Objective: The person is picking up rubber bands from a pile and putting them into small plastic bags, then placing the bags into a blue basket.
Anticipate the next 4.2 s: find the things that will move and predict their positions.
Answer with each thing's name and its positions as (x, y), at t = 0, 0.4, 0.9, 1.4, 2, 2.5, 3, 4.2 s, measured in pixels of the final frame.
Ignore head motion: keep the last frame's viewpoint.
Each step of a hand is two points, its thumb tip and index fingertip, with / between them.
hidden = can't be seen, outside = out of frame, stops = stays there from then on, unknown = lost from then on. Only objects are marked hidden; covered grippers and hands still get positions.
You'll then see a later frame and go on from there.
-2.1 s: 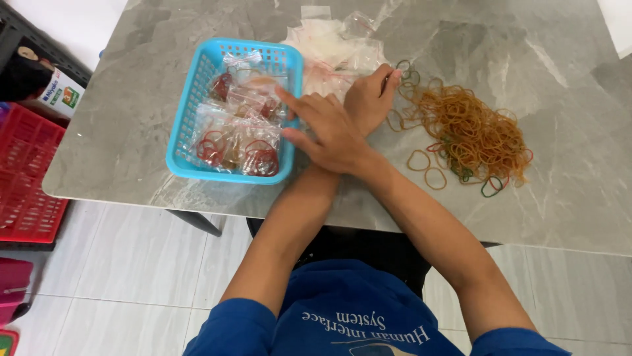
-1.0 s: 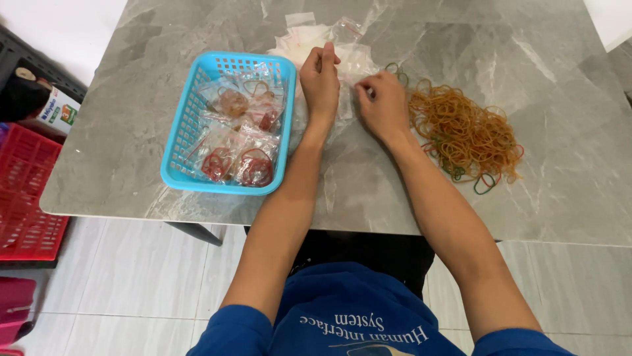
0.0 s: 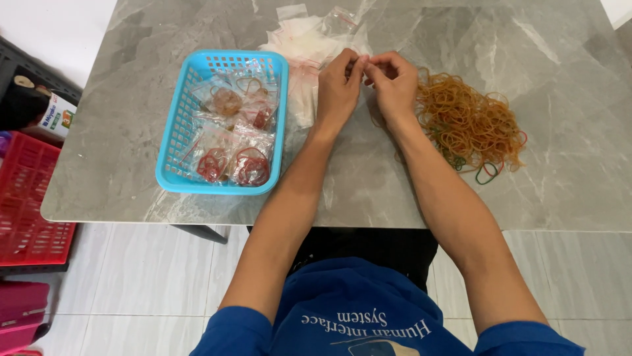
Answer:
small clear zip bag: (363, 67) (365, 68) (363, 70) (366, 72) (379, 64) (383, 73) (379, 78) (378, 74)
left hand: (365, 58)/(362, 73) (368, 59)/(364, 68) (365, 59)/(363, 66) (362, 57)/(364, 64) (376, 73)/(371, 65) (396, 92)/(386, 56) (391, 93)/(384, 61) (392, 77)/(378, 69)
right hand: (365, 59)/(367, 65) (368, 62)/(369, 64) (364, 63)/(365, 65) (374, 58)/(374, 62) (392, 59)/(392, 60) (394, 63)/(395, 67) (387, 68)/(387, 70) (400, 98)/(406, 103)

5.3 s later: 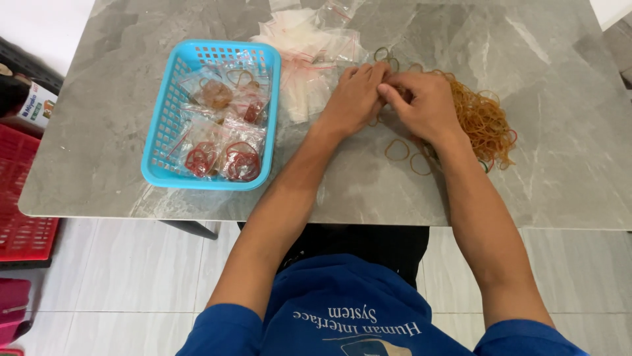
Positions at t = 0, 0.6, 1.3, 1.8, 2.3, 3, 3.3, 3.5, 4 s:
small clear zip bag: (381, 81) (380, 83) (379, 82) (373, 73) (378, 78) (379, 87) (387, 89) (391, 89) (392, 90)
left hand: (387, 91)/(389, 82) (388, 100)/(385, 83) (382, 91)/(376, 84) (379, 73)/(367, 76) (385, 76)/(373, 82) (375, 93)/(377, 83) (379, 97)/(388, 86) (388, 104)/(391, 88) (390, 97)/(389, 87)
right hand: (382, 85)/(384, 91) (381, 86)/(381, 97) (387, 84)/(385, 95) (440, 47)/(429, 53) (436, 63)/(437, 64) (386, 90)/(380, 91) (365, 101)/(377, 116) (360, 107)/(390, 124) (365, 102)/(389, 120)

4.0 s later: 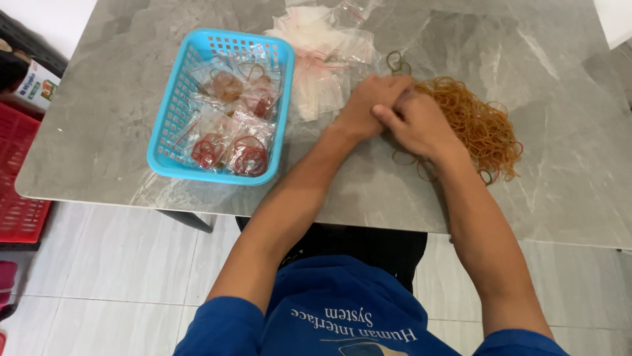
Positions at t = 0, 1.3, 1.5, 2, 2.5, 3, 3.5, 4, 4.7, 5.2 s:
small clear zip bag: (406, 94) (405, 84) (387, 75) (393, 84) (394, 84) (398, 87) (394, 89) (392, 91) (389, 82) (399, 91)
left hand: (403, 101)/(403, 90) (400, 95)/(400, 89) (398, 73)/(384, 76) (403, 80)/(390, 84) (403, 81)/(390, 85) (397, 101)/(395, 90) (398, 99)/(396, 88) (390, 99)/(396, 88) (385, 96)/(391, 85) (391, 101)/(401, 95)
right hand: (380, 104)/(401, 123) (397, 89)/(408, 108) (458, 58)/(455, 68) (460, 67)/(460, 67) (432, 72)/(441, 69) (392, 93)/(397, 111) (398, 85)/(394, 107) (402, 100)/(395, 103) (386, 92)/(389, 80) (389, 107)/(400, 120)

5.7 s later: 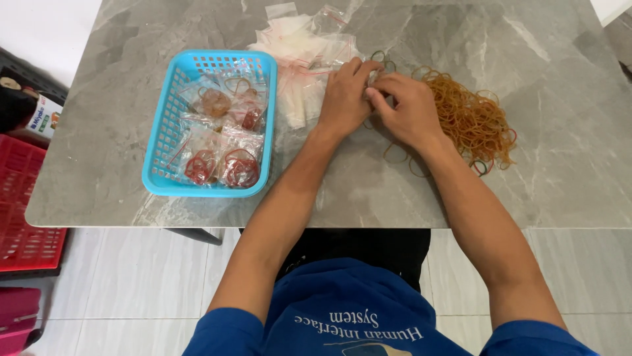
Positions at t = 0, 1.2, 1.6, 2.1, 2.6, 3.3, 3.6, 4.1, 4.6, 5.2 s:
small clear zip bag: (373, 79) (375, 78) (367, 76) (383, 83) (379, 76) (380, 74) (383, 79) (388, 90) stops
left hand: (376, 89)/(382, 71) (397, 83)/(393, 70) (383, 68)/(383, 75) (393, 81)/(379, 93) (391, 77)/(378, 87) (393, 79)/(381, 85) (398, 87)/(387, 78) (389, 104)/(388, 91) (392, 96)/(384, 80) (390, 103)/(387, 88)
right hand: (370, 90)/(370, 94) (392, 74)/(388, 74) (431, 71)/(414, 69) (401, 121)/(400, 110) (394, 117)/(396, 108) (389, 102)/(388, 94) (403, 69)/(405, 65) (376, 97)/(387, 111) (396, 76)/(393, 82) (377, 91)/(390, 110)

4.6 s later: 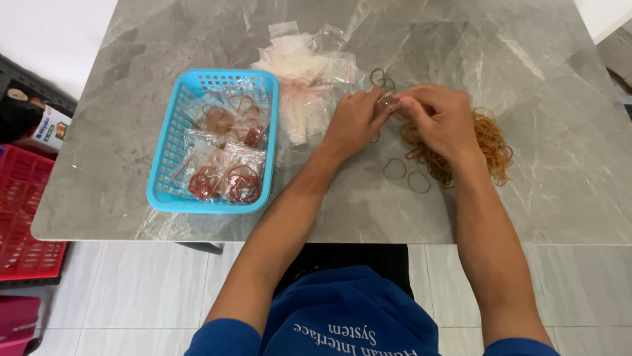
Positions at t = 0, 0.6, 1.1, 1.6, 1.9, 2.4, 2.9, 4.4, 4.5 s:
left hand: (392, 115)/(384, 100) (389, 121)/(387, 107) (392, 102)/(382, 105) (396, 106)/(385, 107) (396, 106)/(387, 102) (397, 108)/(387, 103) (386, 110)/(380, 106) (386, 121)/(388, 103) (390, 119)/(387, 99)
right hand: (396, 99)/(392, 104) (377, 112)/(389, 130) (450, 77)/(452, 86) (410, 94)/(413, 97) (409, 89)/(419, 94) (411, 84)/(415, 80) (391, 107)/(382, 108) (371, 118)/(378, 123) (374, 112)/(378, 111)

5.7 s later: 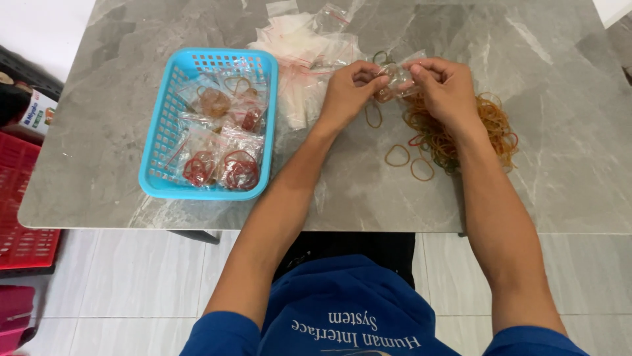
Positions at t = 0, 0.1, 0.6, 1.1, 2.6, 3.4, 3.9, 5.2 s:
small clear zip bag: (398, 79) (399, 82) (395, 85) (389, 79) (384, 74) (384, 74) (392, 86) (398, 88)
left hand: (389, 78)/(385, 75) (389, 77)/(384, 75) (406, 96)/(398, 58) (396, 93)/(388, 65) (391, 79)/(386, 59) (393, 81)/(387, 62) (399, 96)/(400, 74) (394, 84)/(392, 79)
right hand: (412, 67)/(404, 68) (412, 66)/(404, 68) (409, 74)/(402, 69) (397, 85)/(397, 72) (424, 86)/(413, 83) (424, 67)/(426, 66) (398, 84)/(397, 89) (410, 68)/(412, 61)

